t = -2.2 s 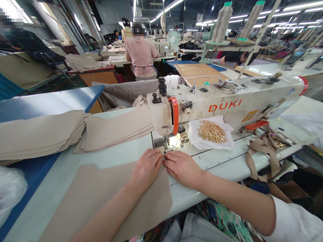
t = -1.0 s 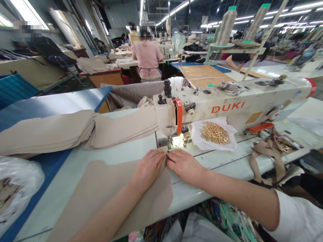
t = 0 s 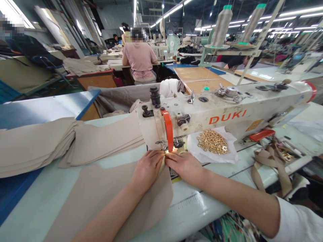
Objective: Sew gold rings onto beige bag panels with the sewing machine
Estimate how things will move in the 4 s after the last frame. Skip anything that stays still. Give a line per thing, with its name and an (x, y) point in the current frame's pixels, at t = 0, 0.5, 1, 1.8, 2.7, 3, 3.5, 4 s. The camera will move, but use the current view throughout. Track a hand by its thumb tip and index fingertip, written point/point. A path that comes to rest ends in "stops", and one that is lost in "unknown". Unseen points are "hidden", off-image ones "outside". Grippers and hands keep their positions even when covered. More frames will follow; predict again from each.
beige fabric bag panel: (111, 200) (112, 198) (107, 212) (114, 199) (110, 201) outside hidden hidden
left hand: (163, 157)/(167, 157) (163, 156)/(167, 156) (162, 163)/(166, 156) (162, 164)/(165, 155) (162, 162)/(164, 154) (153, 186)/(158, 171) unknown
right hand: (169, 165)/(165, 163) (169, 165)/(166, 163) (168, 173)/(167, 172) (167, 169)/(167, 168) (168, 169)/(167, 167) (162, 193)/(160, 191) (162, 195)/(154, 190) (166, 186)/(156, 184)

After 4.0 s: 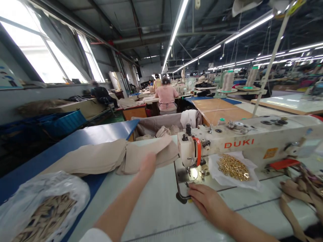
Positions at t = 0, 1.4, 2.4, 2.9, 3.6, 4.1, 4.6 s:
beige fabric bag panel: (88, 157) (100, 155) (147, 223) (145, 226) (146, 224) (145, 226) (145, 212)
small beige fabric loop strip: hidden hidden hidden hidden hidden (41, 221) (169, 208)
right hand: (194, 197)/(186, 195) (194, 202)/(186, 197) outside (189, 241)/outside (182, 238)/outside outside (183, 218)/(176, 207)

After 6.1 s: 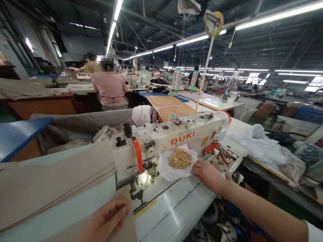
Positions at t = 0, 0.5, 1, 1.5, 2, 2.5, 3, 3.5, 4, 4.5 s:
beige fabric bag panel: (91, 230) (82, 236) (76, 241) outside outside stops
small beige fabric loop strip: hidden hidden hidden hidden (128, 209) (125, 207) (128, 208) (120, 210) (122, 217) (124, 213)
small gold ring: hidden hidden hidden (171, 170) (140, 197) (129, 204) (130, 207) (125, 208) (125, 215) (124, 212)
left hand: (130, 207)/(129, 210) (130, 208)/(131, 207) (128, 209)/(131, 208) (129, 209)/(132, 209) (130, 212)/(129, 214) (124, 209)/(122, 211) (126, 212)/(127, 215) (119, 202)/(121, 206) (127, 215)/(125, 216) (126, 213)/(122, 217)
right hand: (193, 174)/(194, 179) (183, 164)/(180, 160) (178, 157)/(176, 159) (170, 168)/(169, 167) (140, 199)/(141, 197) (130, 203)/(129, 200) (132, 210)/(128, 210) (123, 211)/(128, 205) (123, 215)/(127, 211) (128, 215)/(129, 214)

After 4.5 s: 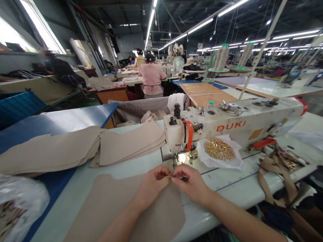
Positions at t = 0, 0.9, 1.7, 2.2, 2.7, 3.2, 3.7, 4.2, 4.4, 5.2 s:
beige fabric bag panel: (126, 208) (126, 208) (126, 208) (127, 213) (126, 220) (125, 225) (125, 223) (123, 221) (123, 221) (124, 218)
small beige fabric loop strip: (171, 176) (172, 176) (176, 177) (177, 178) (173, 176) (175, 175) hidden hidden hidden hidden
left hand: (173, 177)/(169, 179) (173, 176)/(167, 175) (176, 180)/(169, 178) (166, 179)/(168, 169) (169, 180)/(172, 179) (170, 178)/(174, 183) (171, 177)/(174, 182) (172, 177)/(175, 181) (174, 176)/(176, 180) (174, 175)/(176, 179)
right hand: (174, 179)/(174, 179) (175, 176)/(175, 176) (177, 180)/(178, 180) (177, 179)/(179, 180) (173, 178)/(174, 180) (175, 173)/(178, 179) (188, 199)/(182, 195) (177, 196)/(177, 194) stops

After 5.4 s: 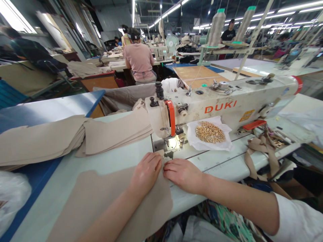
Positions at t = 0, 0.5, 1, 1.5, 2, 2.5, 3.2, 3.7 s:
beige fabric bag panel: (111, 202) (111, 204) (116, 199) (125, 179) (125, 176) (125, 183) (123, 182) (125, 175)
left hand: (162, 160)/(164, 163) (161, 161)/(165, 162) (165, 156)/(168, 157) (167, 145)/(170, 147) (167, 144)/(170, 146) (166, 146)/(170, 146) (164, 153)/(168, 147) (164, 151)/(168, 146)
right hand: (165, 178)/(165, 178) (165, 170)/(164, 169) (167, 164)/(167, 163) (171, 152)/(170, 153) (171, 151)/(170, 152) (171, 154)/(169, 152) stops

